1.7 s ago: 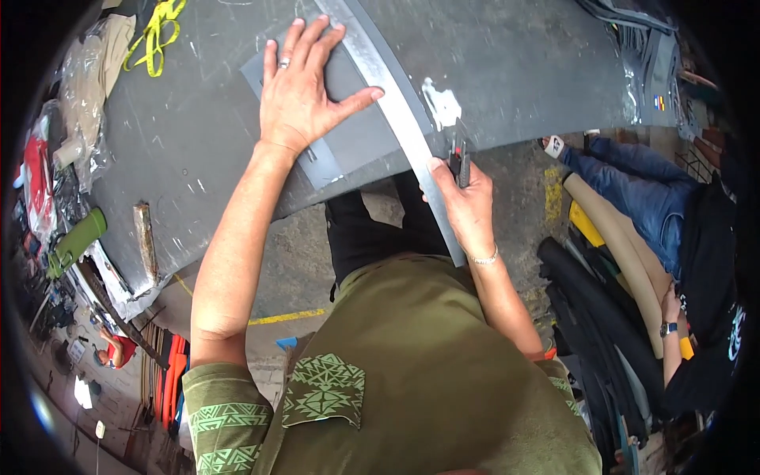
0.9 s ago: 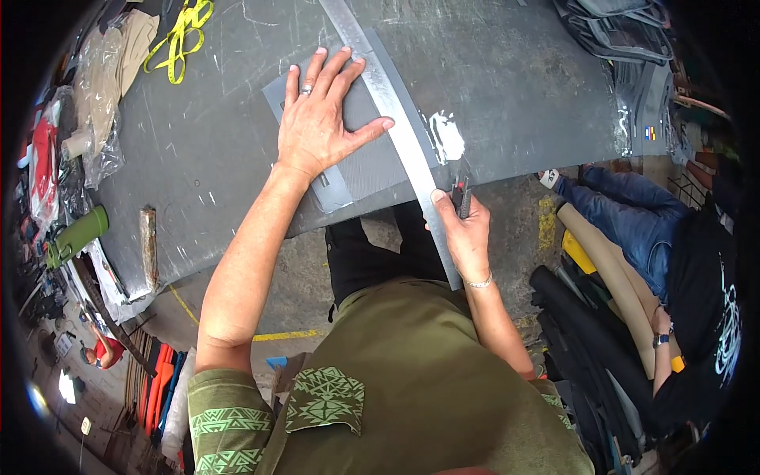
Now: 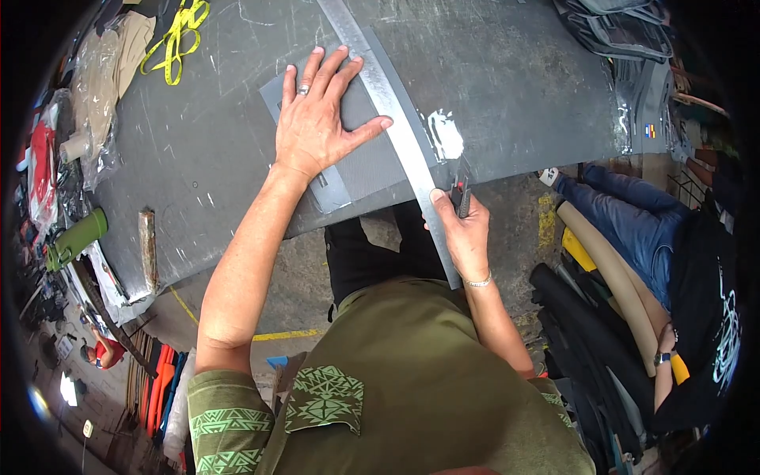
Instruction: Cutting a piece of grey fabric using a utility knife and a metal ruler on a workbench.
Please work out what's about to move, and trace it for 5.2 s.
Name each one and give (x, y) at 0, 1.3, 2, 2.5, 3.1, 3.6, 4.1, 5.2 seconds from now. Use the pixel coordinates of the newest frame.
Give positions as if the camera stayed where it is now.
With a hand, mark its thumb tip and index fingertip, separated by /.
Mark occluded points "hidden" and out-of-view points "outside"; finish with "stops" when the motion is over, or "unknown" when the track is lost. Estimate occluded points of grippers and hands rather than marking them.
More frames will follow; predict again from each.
long metal ruler: (400, 131) (412, 149) stops
black utility knife: (461, 197) (462, 169) stops
left hand: (393, 126)/(362, 61) (387, 119)/(360, 45) stops
right hand: (439, 193)/(438, 204) (442, 175)/(442, 176) stops

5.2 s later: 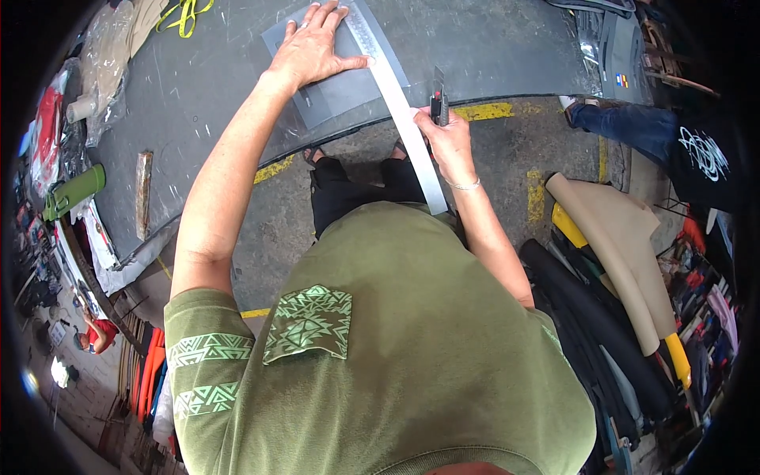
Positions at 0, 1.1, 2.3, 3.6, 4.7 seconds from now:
black utility knife: (439, 106) (437, 105) (440, 108) (468, 121) (426, 106)
left hand: (365, 65)/(343, 9) (335, 66)/(320, 16) (362, 65)/(341, 9) (370, 61)/(348, 4) (366, 58)/(343, 3)
right hand: (418, 114)/(417, 113) (412, 116)/(413, 117) (419, 117)/(419, 116) (451, 121)/(451, 127) (413, 112)/(414, 113)

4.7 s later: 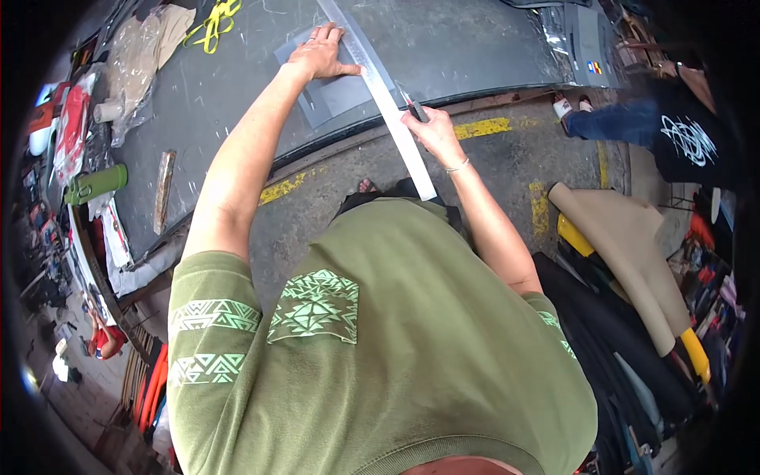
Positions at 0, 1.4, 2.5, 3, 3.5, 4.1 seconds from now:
black utility knife: (417, 110) (442, 90) (371, 42) (370, 42) (370, 40) (379, 54)
left hand: (364, 73)/(344, 26) (363, 76)/(346, 30) (378, 83)/(352, 35) stops
right hand: (405, 115)/(407, 118) (433, 97)/(440, 85) (381, 53)/(375, 30) (381, 52)/(374, 30) (380, 49)/(372, 29) (389, 63)/(381, 44)

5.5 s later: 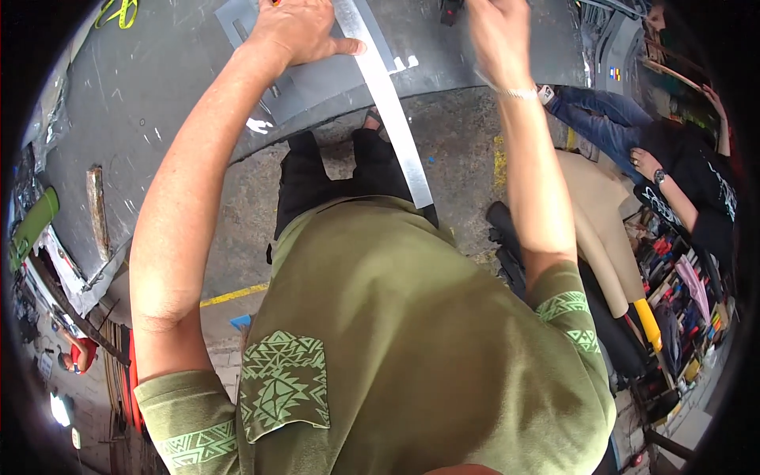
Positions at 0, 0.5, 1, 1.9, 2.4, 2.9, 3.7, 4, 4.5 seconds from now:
long metal ruler: (379, 81) (385, 84) (384, 88) (380, 88) (382, 84) (376, 53) outside (506, 5) (506, 22)
black utility knife: (450, 11) (398, 33) (384, 32) (375, 35) (476, 6) (618, 11) (485, 146) (527, 177) (515, 175)
grey fabric piece with colourful patch: (306, 57) (306, 57) (306, 57) (306, 57) (306, 57) (306, 57) (290, 37) (333, 44) (377, 12)
left hand: (357, 49)/outside (365, 51)/outside (362, 49)/outside (351, 50)/outside (379, 51)/outside (370, 46)/outside (308, 44)/(270, 12) (278, 95)/(265, 37) (341, 113)/(293, 69)
right hand: outside outside outside outside outside (603, 36)/(605, 20) (474, 136)/(492, 133) (510, 160)/(516, 167) (491, 159)/(491, 167)

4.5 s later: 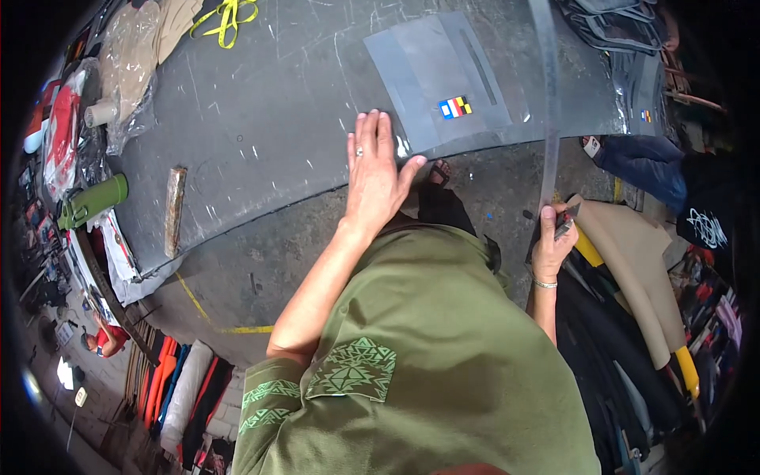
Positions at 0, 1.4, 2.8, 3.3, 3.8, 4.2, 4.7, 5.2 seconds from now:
long metal ruler: (552, 81) (415, 97) (484, 90) (460, 80) (419, 109) (408, 112) (422, 117) (427, 122)
black utility knife: (566, 218) (477, 209) (539, 200) (517, 202) (474, 196) (454, 202) (476, 190) (471, 162)
right hand: (547, 204)/(547, 212) (470, 210)/(484, 215) (525, 195)/(521, 208) (500, 191)/(509, 199) (462, 190)/(476, 200) (444, 202)/(454, 200) (462, 187)/(465, 187) (453, 162)/(457, 166)

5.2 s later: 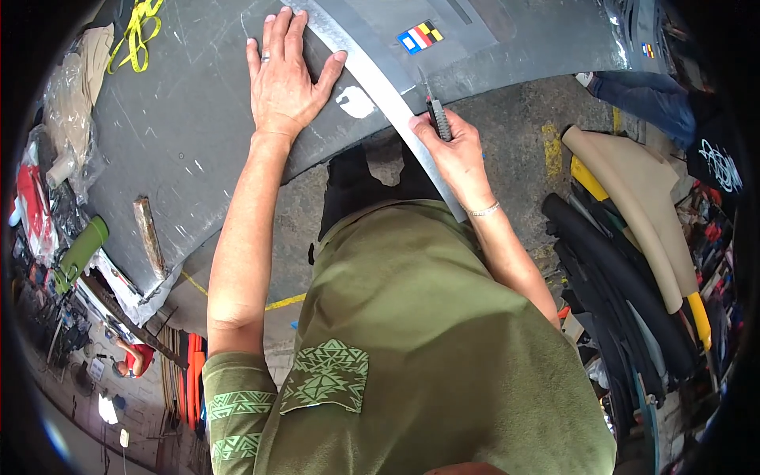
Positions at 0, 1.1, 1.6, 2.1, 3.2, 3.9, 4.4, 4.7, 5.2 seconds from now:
long metal ruler: (374, 83) (377, 86) (379, 86) (366, 68) (360, 62) (358, 60) (374, 66) (381, 65) (375, 69)
black utility knife: (438, 118) (440, 113) (442, 113) (443, 118) (444, 118) (445, 119) (445, 108) (447, 101) (510, 130)
right hand: (416, 123)/(422, 125) (416, 117)/(420, 125) (417, 118)/(421, 123) (420, 118)/(426, 126) (421, 118)/(427, 132) (421, 119)/(428, 132) (422, 111)/(430, 124) (423, 106)/(436, 119) (498, 133)/(500, 141)

